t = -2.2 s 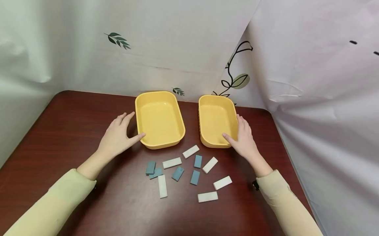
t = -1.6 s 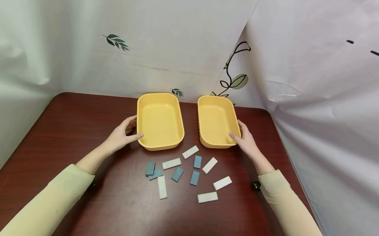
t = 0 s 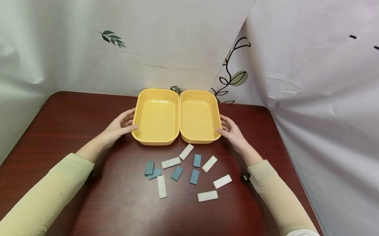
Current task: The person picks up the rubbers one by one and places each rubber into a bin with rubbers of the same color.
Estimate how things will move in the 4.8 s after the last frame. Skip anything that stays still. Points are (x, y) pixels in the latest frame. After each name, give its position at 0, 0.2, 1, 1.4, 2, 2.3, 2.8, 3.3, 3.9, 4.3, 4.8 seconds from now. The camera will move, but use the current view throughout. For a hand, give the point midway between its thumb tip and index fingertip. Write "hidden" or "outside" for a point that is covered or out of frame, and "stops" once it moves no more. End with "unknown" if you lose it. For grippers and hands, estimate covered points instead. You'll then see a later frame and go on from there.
white rectangular rubber: (223, 182) (223, 182) (223, 182) (223, 182) (223, 182) (223, 182) (223, 182) (223, 182) (221, 180) (220, 178) (218, 175)
right hand: (216, 122) (216, 122) (216, 123) (217, 123) (225, 121) (227, 134) (220, 159) (218, 177) (220, 182) (219, 181) (216, 177)

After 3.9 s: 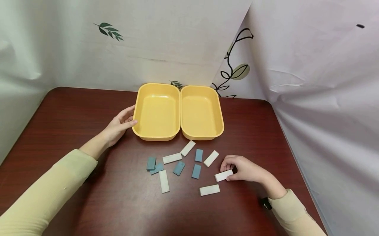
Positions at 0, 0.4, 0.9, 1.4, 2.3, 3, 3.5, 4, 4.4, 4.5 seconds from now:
white rectangular rubber: (224, 176) (223, 174) (220, 171) (219, 170) (204, 143) (191, 125) (177, 114) (167, 106) (164, 101) (164, 99)
right hand: (223, 178) (222, 177) (219, 173) (218, 173) (203, 144) (189, 126) (175, 115) (165, 106) (162, 100) (161, 98)

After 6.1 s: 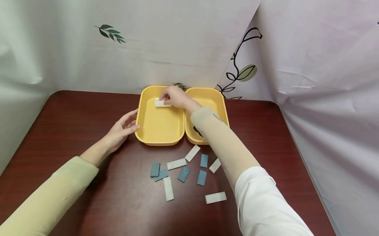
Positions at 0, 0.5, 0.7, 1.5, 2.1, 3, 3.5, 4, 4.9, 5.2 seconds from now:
right hand: (158, 101) (158, 100) (157, 100) (158, 101) (159, 100) (163, 90) (172, 99) (185, 114) (207, 153) (210, 166)

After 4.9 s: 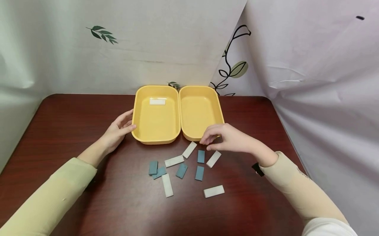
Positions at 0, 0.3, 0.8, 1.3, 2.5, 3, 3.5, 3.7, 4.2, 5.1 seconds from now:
white rectangular rubber: (214, 191) (214, 191) (214, 191) (214, 191) (213, 190) (213, 191) (212, 192) (211, 189) (204, 180) (190, 169)
right hand: (202, 149) (205, 162) (207, 177) (206, 188) (208, 194) (209, 195) (209, 195) (207, 192) (198, 183) (184, 170)

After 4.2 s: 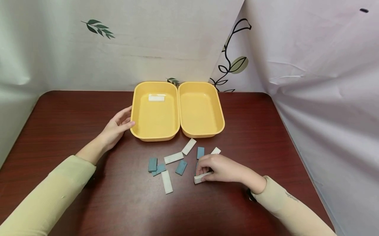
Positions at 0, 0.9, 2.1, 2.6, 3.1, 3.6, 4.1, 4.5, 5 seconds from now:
white rectangular rubber: (203, 178) (189, 166) (170, 149) (166, 136) (164, 123) (159, 113) (157, 102) (155, 97) (157, 94)
right hand: (198, 181) (183, 168) (163, 150) (158, 136) (157, 123) (153, 112) (150, 100) (148, 94) (150, 90)

